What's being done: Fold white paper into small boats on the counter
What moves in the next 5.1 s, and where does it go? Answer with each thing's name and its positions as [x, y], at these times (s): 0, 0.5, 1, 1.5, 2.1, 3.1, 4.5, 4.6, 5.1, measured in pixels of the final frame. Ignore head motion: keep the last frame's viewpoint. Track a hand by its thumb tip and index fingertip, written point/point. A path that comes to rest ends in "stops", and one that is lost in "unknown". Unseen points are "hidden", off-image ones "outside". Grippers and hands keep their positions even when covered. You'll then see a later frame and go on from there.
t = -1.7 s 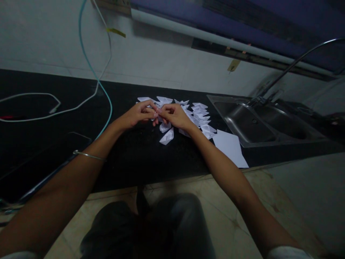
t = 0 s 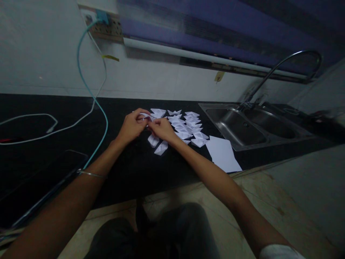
white paper boat: [147, 117] [148, 117] [150, 120] [148, 125] [149, 128] [150, 124] [145, 115] [145, 114] [141, 114]
left hand: [148, 121]/[150, 115] [150, 123]/[151, 114] [153, 123]/[151, 128] [153, 130]/[148, 140] [150, 121]/[147, 129] [149, 118]/[144, 128] [151, 114]/[149, 114] [151, 115]/[149, 114] [149, 113]/[144, 103]
right hand: [147, 121]/[152, 131] [151, 121]/[156, 130] [153, 123]/[154, 128] [150, 123]/[151, 127] [149, 121]/[149, 127] [150, 116]/[150, 124] [154, 110]/[154, 111] [151, 113]/[151, 111] [151, 115]/[152, 112]

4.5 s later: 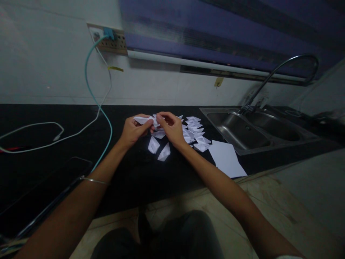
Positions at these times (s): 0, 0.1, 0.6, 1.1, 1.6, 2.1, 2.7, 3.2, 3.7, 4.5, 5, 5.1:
white paper boat: [148, 121] [148, 121] [144, 120] [147, 120] [145, 121] [147, 124] [151, 122] [151, 124] [153, 128] [153, 129] [151, 133] [151, 133]
left hand: [154, 120]/[152, 120] [154, 121]/[152, 120] [152, 119]/[147, 110] [152, 120]/[149, 113] [153, 120]/[149, 129] [153, 123]/[147, 134] [147, 116]/[142, 135] [149, 116]/[143, 133] [155, 128]/[150, 132] [150, 117]/[146, 135] [149, 129]/[152, 125] [147, 129]/[151, 127]
right hand: [156, 116]/[156, 117] [154, 119]/[154, 118] [153, 121]/[154, 119] [151, 125]/[154, 119] [152, 121]/[155, 127] [152, 124]/[156, 129] [157, 118]/[158, 131] [156, 122]/[156, 131] [156, 130]/[155, 128] [156, 133]/[154, 132] [154, 134]/[155, 135] [154, 133]/[155, 135]

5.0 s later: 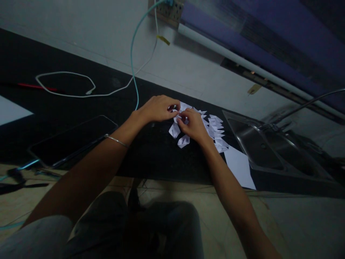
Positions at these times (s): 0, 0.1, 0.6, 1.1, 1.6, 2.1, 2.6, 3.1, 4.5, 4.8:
white paper boat: [177, 117] [177, 117] [176, 118] [179, 117] [182, 117] [184, 116] [183, 121] [183, 122] [154, 118] [153, 117]
left hand: [177, 112]/[180, 110] [176, 112]/[178, 111] [171, 116]/[166, 118] [173, 117]/[171, 117] [176, 118]/[177, 118] [177, 118]/[181, 109] [177, 120]/[176, 118] [177, 117]/[176, 118] [163, 88]/[161, 99] [165, 91]/[162, 101]
right hand: [179, 119]/[179, 121] [179, 119]/[179, 121] [180, 120]/[179, 122] [183, 119]/[180, 119] [184, 119]/[182, 120] [184, 119]/[183, 120] [184, 124]/[183, 125] [183, 122]/[183, 125] [159, 118]/[159, 120] [159, 120]/[156, 122]

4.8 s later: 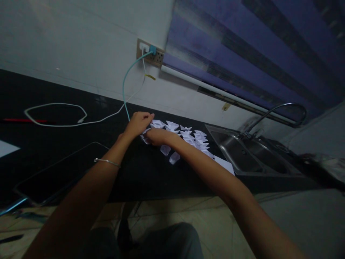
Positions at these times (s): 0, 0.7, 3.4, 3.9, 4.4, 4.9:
white paper boat: [145, 139] [150, 135] [152, 133] stops
white paper boat: [165, 150] [165, 150] [174, 143] [180, 148] stops
white paper sheet: hidden hidden hidden hidden [198, 149] [164, 125]
left hand: [154, 115]/[151, 124] [156, 119]/[152, 127] [169, 150]/[168, 149] [178, 159]/[174, 153] unknown
right hand: [150, 140]/[147, 142] [156, 136]/[154, 136] unknown

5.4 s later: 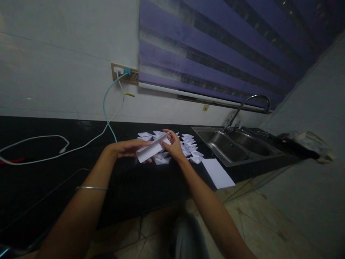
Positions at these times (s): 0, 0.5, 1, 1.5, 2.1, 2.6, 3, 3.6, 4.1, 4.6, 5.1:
white paper sheet: [153, 148] [155, 137] [155, 147] [157, 145] [155, 143] [155, 141] [153, 149] [160, 140] [156, 144] stops
left hand: [151, 142]/[156, 150] [155, 136]/[157, 140] [151, 137]/[157, 145] [157, 147]/[154, 151] [156, 147]/[155, 148] [156, 146]/[157, 143] [156, 152]/[157, 149] [156, 140]/[147, 153] [158, 142]/[155, 146] [156, 141]/[152, 148] [155, 138]/[149, 150]
right hand: [161, 142]/[163, 131] [163, 139]/[163, 135] [163, 142]/[160, 139] [166, 136]/[161, 137] [164, 139]/[163, 140] [164, 139]/[164, 143] [162, 142]/[162, 148] [168, 137]/[168, 141] [162, 143]/[164, 149] stops

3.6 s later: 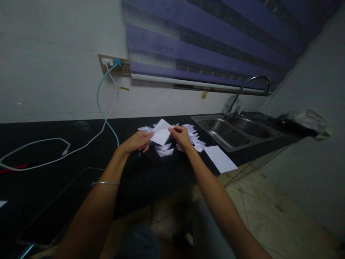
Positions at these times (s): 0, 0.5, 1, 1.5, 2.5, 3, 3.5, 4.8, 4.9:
white paper sheet: [161, 132] [157, 136] [156, 136] [156, 138] stops
left hand: [157, 133]/[150, 147] [159, 134]/[157, 139] [157, 134]/[154, 141] [156, 131]/[151, 143] [152, 127]/[146, 141] [151, 137]/[151, 138] [148, 125]/[157, 137] [160, 140]/[156, 146] [160, 141]/[156, 147]
right hand: [169, 128]/[169, 133] [163, 135]/[166, 141] [162, 135]/[164, 141] [162, 136]/[165, 142] [161, 138]/[165, 144] [163, 135]/[161, 136] [164, 136]/[161, 133] [159, 137]/[158, 134] [159, 138]/[158, 135]

